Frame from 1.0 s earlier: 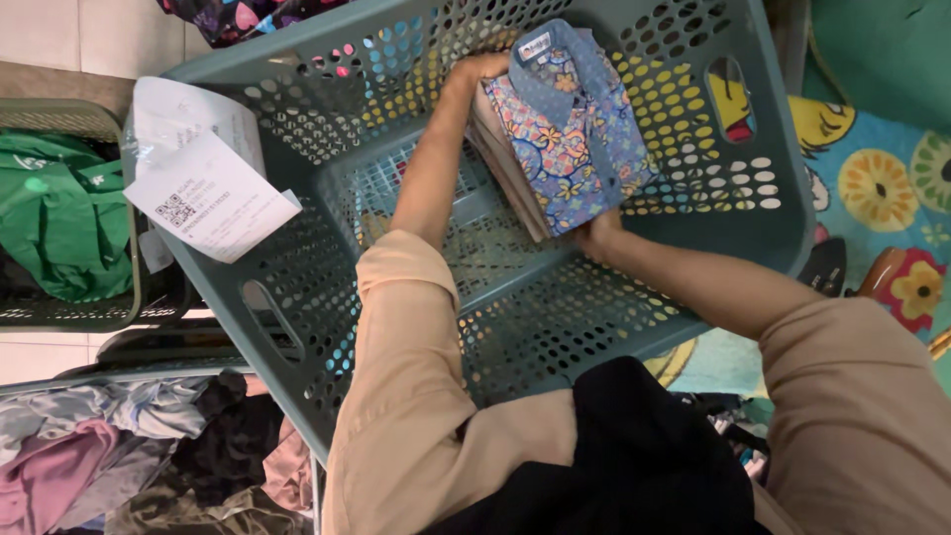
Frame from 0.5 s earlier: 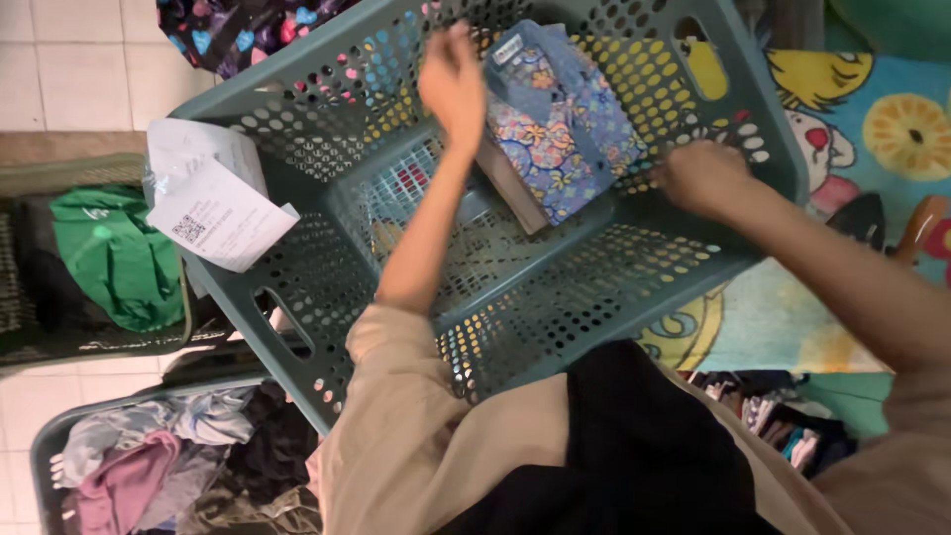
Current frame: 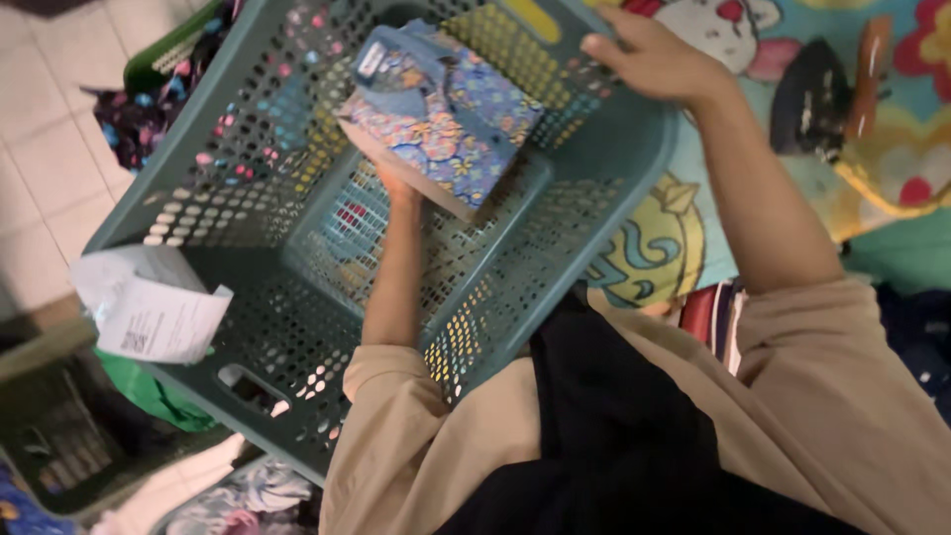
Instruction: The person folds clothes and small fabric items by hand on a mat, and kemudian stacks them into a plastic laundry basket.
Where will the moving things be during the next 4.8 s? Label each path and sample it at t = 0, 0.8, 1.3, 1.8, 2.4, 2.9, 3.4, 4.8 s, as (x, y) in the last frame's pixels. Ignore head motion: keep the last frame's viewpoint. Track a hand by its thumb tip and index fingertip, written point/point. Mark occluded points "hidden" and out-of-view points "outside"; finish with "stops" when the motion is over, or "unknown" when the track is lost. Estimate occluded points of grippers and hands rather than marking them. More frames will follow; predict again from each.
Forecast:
teal plastic laundry basket with paper tags: (401, 223) (376, 200) (389, 211) (411, 150) (344, 218) (224, 266) (228, 218) (273, 236)
stack of folded clothes with blue floral shirt: (441, 119) (433, 96) (431, 108) (452, 92) (387, 167) (203, 185) (196, 150) (252, 188)
left hand: (354, 129)/(353, 108) (363, 116)/(380, 126) (397, 115)/(374, 113) (240, 278)/(215, 277) (186, 296)/(148, 299) (170, 406)/(153, 414) (248, 336)/(238, 347) (339, 295)/(329, 320)
right hand: (586, 44)/(573, 18) (566, 34)/(558, 7) (558, 35)/outside outside (595, 35)/(587, 25) outside outside (318, 198)/(305, 188)

